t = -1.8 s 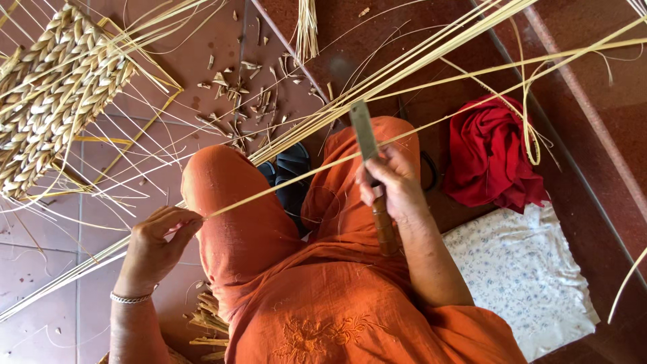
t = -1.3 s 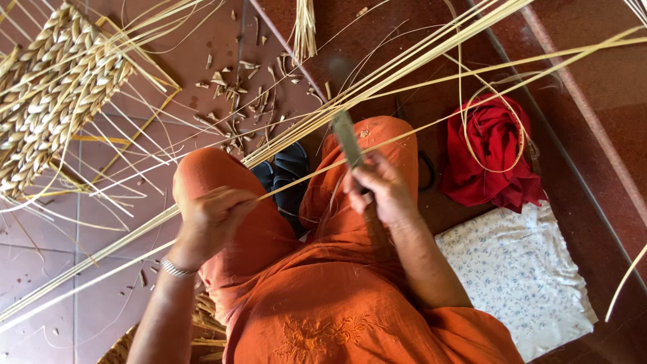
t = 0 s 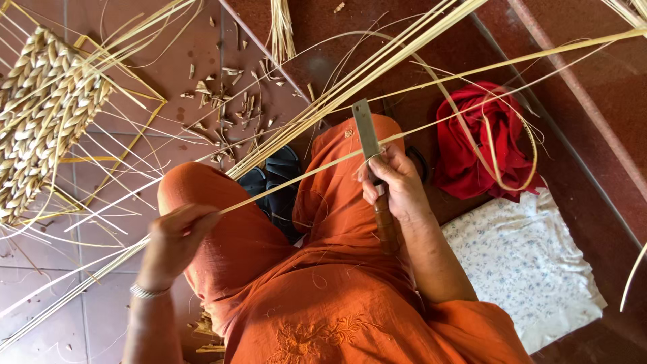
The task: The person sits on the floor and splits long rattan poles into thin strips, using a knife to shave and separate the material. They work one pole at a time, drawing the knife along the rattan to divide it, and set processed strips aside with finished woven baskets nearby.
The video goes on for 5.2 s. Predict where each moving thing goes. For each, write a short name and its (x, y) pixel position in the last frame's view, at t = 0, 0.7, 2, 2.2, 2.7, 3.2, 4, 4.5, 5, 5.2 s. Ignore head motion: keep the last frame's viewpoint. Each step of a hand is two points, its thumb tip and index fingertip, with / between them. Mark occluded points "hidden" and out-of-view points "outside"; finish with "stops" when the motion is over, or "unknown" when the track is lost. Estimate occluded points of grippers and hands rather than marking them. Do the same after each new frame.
wooden-handled knife: (375, 174) (400, 175) (427, 168) (418, 178) (412, 129) (485, 116) (445, 96) (493, 73) (182, 6) (144, 46)
thin rattan strip: (349, 156) (360, 169) (281, 154) (260, 155) (276, 158) (255, 149) (233, 160) (207, 119) (102, 1) (104, 40)
left hand: (214, 217)/(214, 211) (162, 234)/(152, 210) (199, 203)/(204, 197) (197, 201)/(200, 193) (211, 195)/(210, 184) (184, 189)/(178, 189) (116, 211)/(111, 215) (47, 167)/(41, 179) outside (103, 62)/(62, 19)
right hand: (375, 159)/(371, 156) (397, 158)/(393, 150) (441, 149)/(423, 123) (425, 168)/(401, 141) (416, 127)/(404, 99) (497, 81)/(477, 55) (457, 72)/(441, 43) (513, 37)/(506, 16) outside (104, 16)/(103, 14)

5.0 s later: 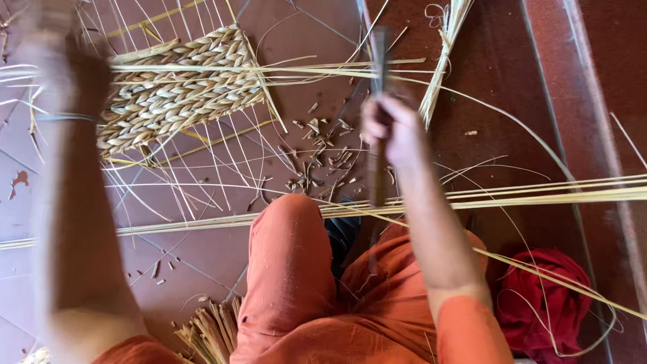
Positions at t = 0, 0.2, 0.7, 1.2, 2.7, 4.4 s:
wooden-handled knife: (379, 116) (322, 114) (343, 191) (386, 275) outside (473, 250)
thin rattan strip: (313, 71) (286, 88) stops
long wide rattan strip: (511, 261) (511, 261) (511, 261) (511, 261) (511, 261) (437, 219)
left hand: (122, 41)/outside (274, 98)/(269, 59) (227, 60)/(224, 69) (372, 189)/(370, 154) (399, 262)/(394, 274) unknown
right hand: (379, 87)/(370, 97) (310, 82)/(309, 80) (344, 175)/(331, 153) (393, 265)/(376, 240) outside (493, 226)/(482, 208)

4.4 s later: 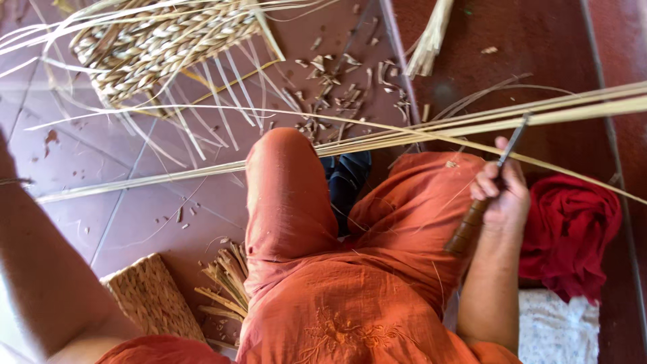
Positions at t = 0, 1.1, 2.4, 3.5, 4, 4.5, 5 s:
wooden-handled knife: (491, 182) (502, 171) (464, 247) (546, 230) (566, 224) (566, 222) (577, 226)
long wide rattan strip: (445, 139) (459, 119) (471, 212) (433, 179) (401, 154) (397, 149) (393, 155)
right hand: (515, 154)/(504, 135) (531, 138)/(517, 116) (479, 227)/(461, 209) (574, 214)/(562, 198) (595, 196)/(586, 183) (597, 195)/(583, 181) (609, 196)/(597, 185)

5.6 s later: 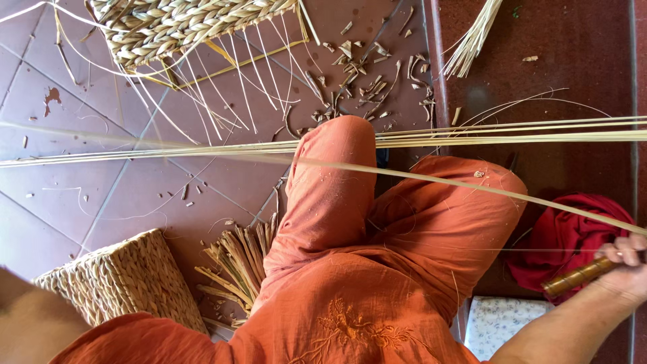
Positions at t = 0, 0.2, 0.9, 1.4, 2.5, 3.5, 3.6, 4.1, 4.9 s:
wooden-handled knife: (617, 261) (630, 292) outside (604, 275) (567, 244) (516, 223) (517, 222) (503, 217) (536, 220)
long wide rattan strip: (404, 175) (407, 163) (519, 152) (511, 172) (509, 165) (518, 191) (517, 191) (502, 188) (486, 160)
wispy rattan shavings: hidden hidden (353, 196) (434, 267) (363, 189) (471, 207) (454, 197) (473, 223) (340, 106)
left hand: (83, 102)/(68, 106) (102, 111)/(82, 106) (412, 270)/(426, 229) (445, 278)/(449, 273) (366, 180)/(367, 181) (477, 195)/(475, 200) (461, 182)/(461, 186) (502, 213)/(501, 207) (347, 90)/(348, 103)
right hand: outside outside outside outside (606, 233)/(595, 220) (543, 212)/(540, 194) (544, 212)/(541, 194) (527, 210)/(528, 193) (573, 207)/(561, 194)

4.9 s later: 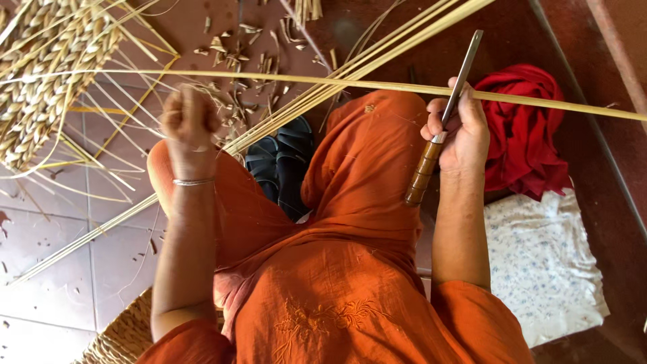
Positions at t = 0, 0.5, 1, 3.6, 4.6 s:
wooden-handled knife: (446, 119) (425, 118) (421, 115) (373, 64) (381, 161)
long wide rattan strip: (374, 85) (359, 83) (364, 79) (209, 35) (358, 134)
wispy rattan shavings: (197, 106) (329, 125) (314, 128) hidden (20, 240)
left hand: (192, 88)/(205, 99) (349, 103)/(343, 101) (319, 115)/(321, 117) outside (228, 175)/(225, 169)
right hand: (472, 89)/(455, 82) (445, 79)/(433, 68) (442, 76)/(431, 67) (372, 28)/(352, 16) (382, 133)/(371, 137)

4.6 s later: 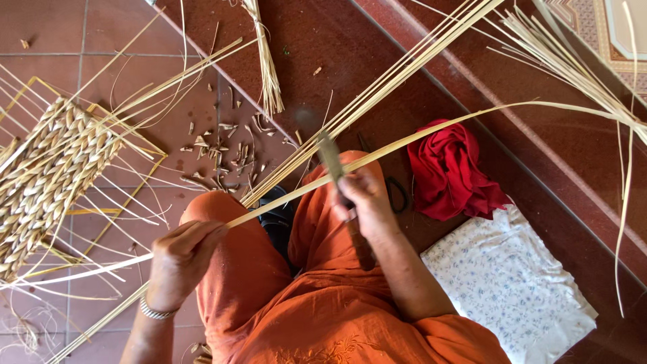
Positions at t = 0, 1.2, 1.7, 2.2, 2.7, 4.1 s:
wooden-handled knife: (346, 199) (376, 206) (314, 227) (305, 225) (328, 197) (294, 210)
long wide rattan strip: (323, 181) (327, 202) (280, 219) (274, 223) (276, 208) (261, 209)
left hand: (224, 230)/(222, 224) (178, 297)/(178, 289) (257, 241)/(256, 233) (261, 234)/(257, 233) (205, 260)/(205, 261) (252, 219)/(252, 215)
right hand: (341, 178)/(335, 183) (378, 190)/(372, 187) (309, 214)/(303, 207) (302, 214)/(300, 214) (326, 183)/(322, 176) (292, 203)/(285, 200)

